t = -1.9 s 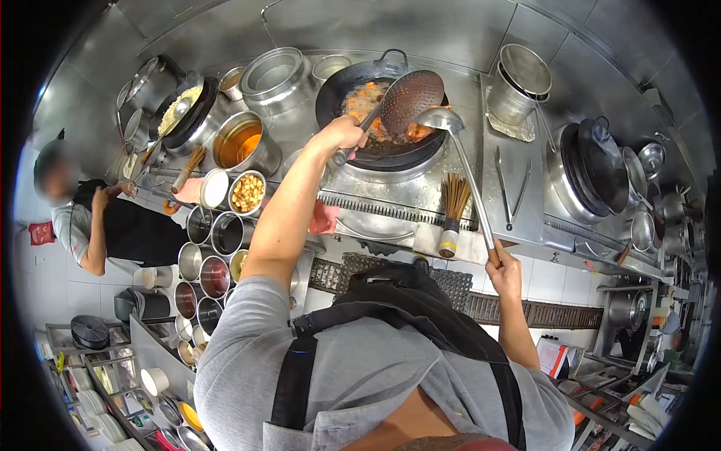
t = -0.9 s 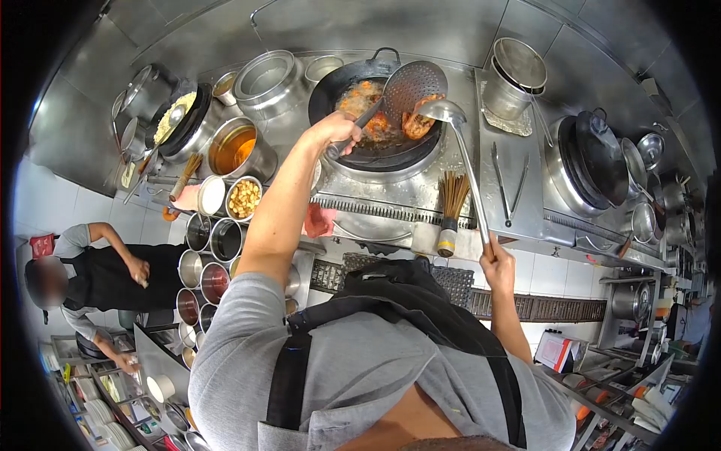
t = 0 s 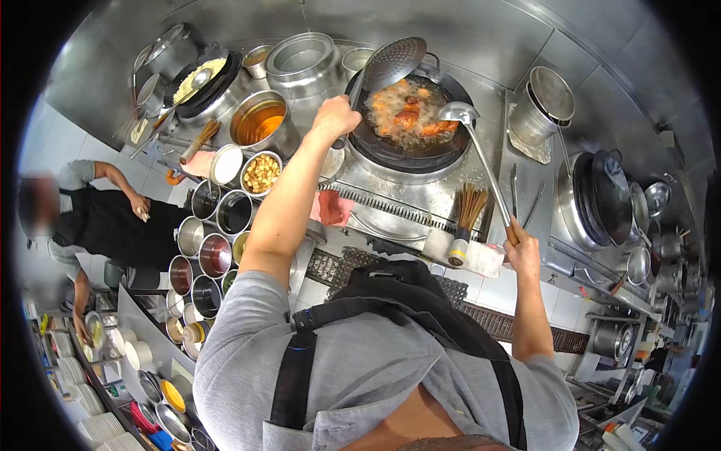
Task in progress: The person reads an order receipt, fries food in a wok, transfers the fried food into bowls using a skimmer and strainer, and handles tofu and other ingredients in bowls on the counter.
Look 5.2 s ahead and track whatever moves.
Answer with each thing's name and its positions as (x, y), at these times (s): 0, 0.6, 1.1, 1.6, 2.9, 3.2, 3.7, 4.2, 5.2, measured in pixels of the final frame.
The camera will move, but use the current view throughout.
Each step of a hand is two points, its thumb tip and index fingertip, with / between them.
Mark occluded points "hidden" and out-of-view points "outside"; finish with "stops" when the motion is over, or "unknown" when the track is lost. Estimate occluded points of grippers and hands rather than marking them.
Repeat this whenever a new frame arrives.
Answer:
perforated metal skimmer: (393, 63) (368, 84) (379, 81) (404, 86) (414, 105) (417, 104) (417, 98) (400, 91) (307, 143)
long steel ladle with wooden handle: (457, 113) (405, 84) (411, 95) (418, 104) (446, 126) (442, 134) (421, 120) (450, 125) (396, 110)
left hand: (354, 112)/(348, 105) (336, 132)/(331, 130) (351, 128)/(343, 124) (372, 119)/(365, 119) (375, 129)/(370, 126) (373, 131)/(368, 128) (365, 127)/(363, 123) (337, 135)/(337, 124) (284, 219)/(287, 214)
right hand: (509, 240)/(514, 215) (483, 136)/(472, 121) (490, 142)/(483, 131) (504, 157)/(497, 140) (524, 250)/(525, 226) (519, 256)/(519, 234) (494, 237)/(495, 215) (505, 257)/(510, 236) (469, 220)/(469, 195)

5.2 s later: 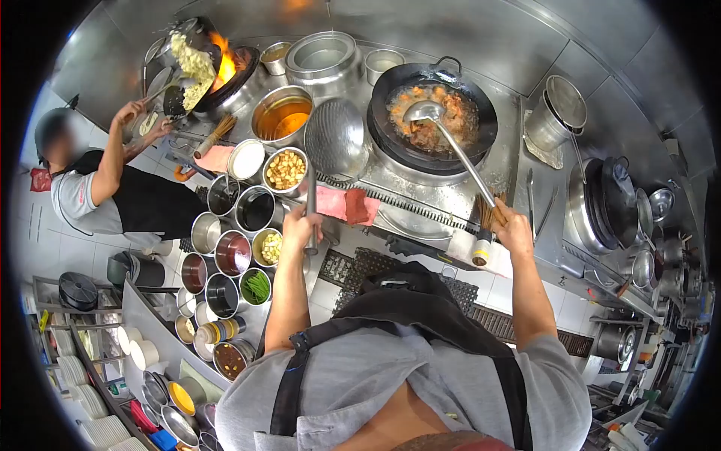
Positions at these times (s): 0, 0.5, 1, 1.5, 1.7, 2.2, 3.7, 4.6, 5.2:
perforated metal skimmer: (336, 140) (343, 154) stops
long steel ladle with wooden handle: (425, 112) (459, 112) (442, 129) (516, 113) (509, 169) (498, 184) (504, 192) stops
left hand: (318, 216)/(321, 210) (315, 208)/(319, 211) (338, 306)/(338, 310) (380, 375)/(378, 377) (381, 371)/(378, 372) (386, 375)/(385, 373) (429, 440)/(417, 446) outside outside
right hand: (499, 220)/(500, 196) (516, 238)/(520, 215) (521, 244)/(521, 223) (519, 231)/(528, 214) (508, 267)/(519, 251) (501, 287)/(503, 284) (538, 310)/(538, 309) unknown

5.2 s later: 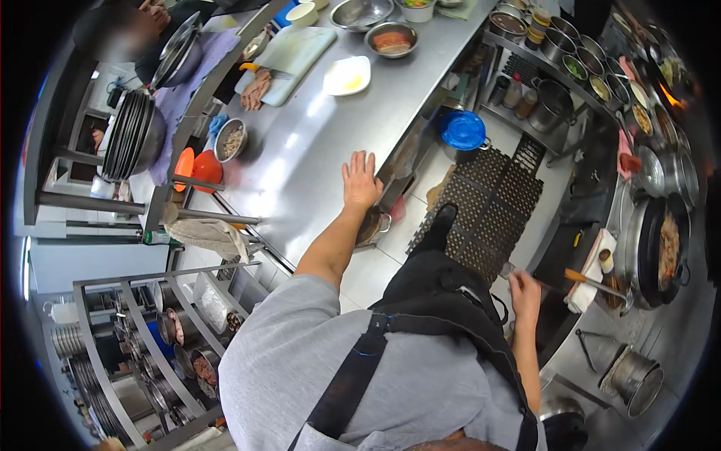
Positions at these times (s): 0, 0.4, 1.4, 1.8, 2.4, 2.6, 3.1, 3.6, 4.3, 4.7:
right hand: (513, 278)/(514, 278) (512, 307)/(516, 311) (519, 306)/(521, 307) (508, 281)/(509, 281) (513, 296)/(515, 295) (511, 292)/(513, 292) (512, 294)/(515, 293) (514, 294)/(515, 296) (518, 299)/(518, 300) (518, 312)/(516, 312)

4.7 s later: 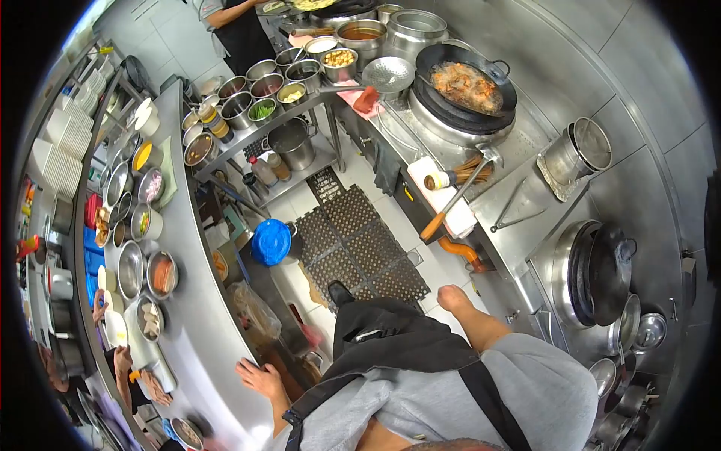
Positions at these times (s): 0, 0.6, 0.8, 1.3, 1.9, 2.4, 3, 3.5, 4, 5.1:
wire mesh strainer: (593, 143) (593, 143) (593, 143) (593, 143) (593, 143) (593, 143) (593, 143) (593, 143) (593, 143) (559, 78)
left hand: (264, 365)/(241, 357) (258, 345)/(231, 341) (257, 344)/(232, 340) (256, 347)/(235, 345) (256, 347)/(237, 345) (285, 288)/(275, 279) (402, 209)/(408, 194) (398, 211)/(404, 203) (318, 97)/(314, 91) (354, 85)/(355, 87)
right hand: (440, 293)/(440, 293) (367, 260)/(370, 259) (363, 257)/(364, 256) (370, 250)/(374, 250) (360, 254)/(363, 252) (415, 266)/(418, 268) (486, 288)/(485, 293) (499, 255)/(495, 258) (439, 212)/(445, 220) (514, 122)/(520, 121)

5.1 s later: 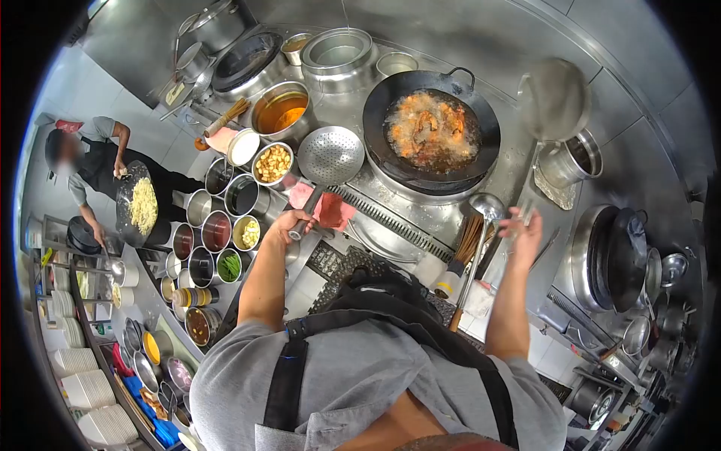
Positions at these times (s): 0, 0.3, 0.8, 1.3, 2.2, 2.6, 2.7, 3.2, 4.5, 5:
perforated metal skimmer: (330, 157) (331, 153) (335, 155) (331, 148) (324, 130) (335, 110) (344, 105) (395, 116) (324, 129) (326, 129)
wire mesh strainer: (554, 99) (458, 100) (437, 96) (440, 128) (430, 133) (435, 131) (436, 128) (408, 94) (454, 124) (429, 131)
fried half chicken: hidden hidden (411, 128) (395, 129) (389, 124) (394, 123) (394, 122) (393, 127) (321, 136) (324, 136)
fried half chicken: hidden hidden hidden hidden hidden hidden hidden hidden (414, 135) (394, 124)
small fried food chunks: (430, 130) (430, 130) (430, 130) (393, 130) (377, 129) (397, 130) (403, 130) (440, 133) (440, 133) (376, 123)
left hand: (310, 214)/(312, 214) (310, 217)/(310, 217) (307, 224)/(307, 221) (306, 227)/(308, 221) (304, 220)/(303, 214) (310, 207)/(311, 198) (316, 201)/(316, 192) (365, 179)/(365, 184) (295, 207)/(297, 205) (296, 208)/(298, 205)
right hand: (520, 211)/(526, 202) (459, 223)/(470, 203) (442, 203)/(450, 183) (443, 224)/(441, 215) (433, 224)/(432, 220) (434, 226)/(439, 220) (434, 227)/(438, 219) (440, 232)/(446, 211) (456, 224)/(456, 211) (433, 213)/(432, 209)

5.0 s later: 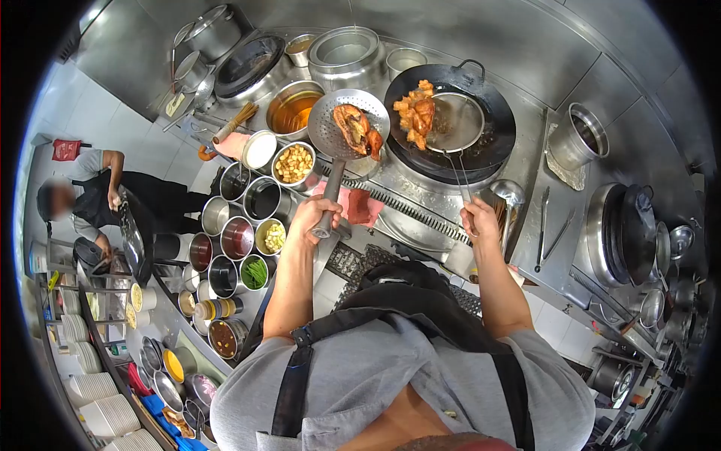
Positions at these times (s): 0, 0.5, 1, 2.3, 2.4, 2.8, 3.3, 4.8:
perforated metal skimmer: (348, 125) (357, 115) (411, 117) (349, 148) stops
wire mesh strainer: (452, 122) (484, 123) (465, 90) (461, 108) (447, 107) (425, 97) (435, 117) (443, 122)
fried half chicken: (356, 130) (365, 120) (424, 126) (366, 148) (368, 149) (360, 151) stops
fried half chicken: (421, 116) (463, 115) (444, 92) (338, 152) stops
small fried food chunks: (407, 115) (427, 118) (427, 118) (427, 118) (421, 117) (410, 119) (420, 133) (420, 133)
left hand: (335, 203)/(336, 200) (341, 198)/(341, 195) (392, 180)/(392, 182) (324, 215)/(325, 214) (327, 212)/(328, 212) (321, 209)/(322, 212) (320, 207)/(322, 209) (329, 250)/(342, 251)
right hand: (467, 200)/(465, 196) (496, 217)/(493, 206) (504, 216)/(501, 200) (469, 186)/(468, 182) (457, 180)/(456, 178) (474, 200)/(475, 185) (498, 228)/(501, 211) (500, 222)/(503, 206)

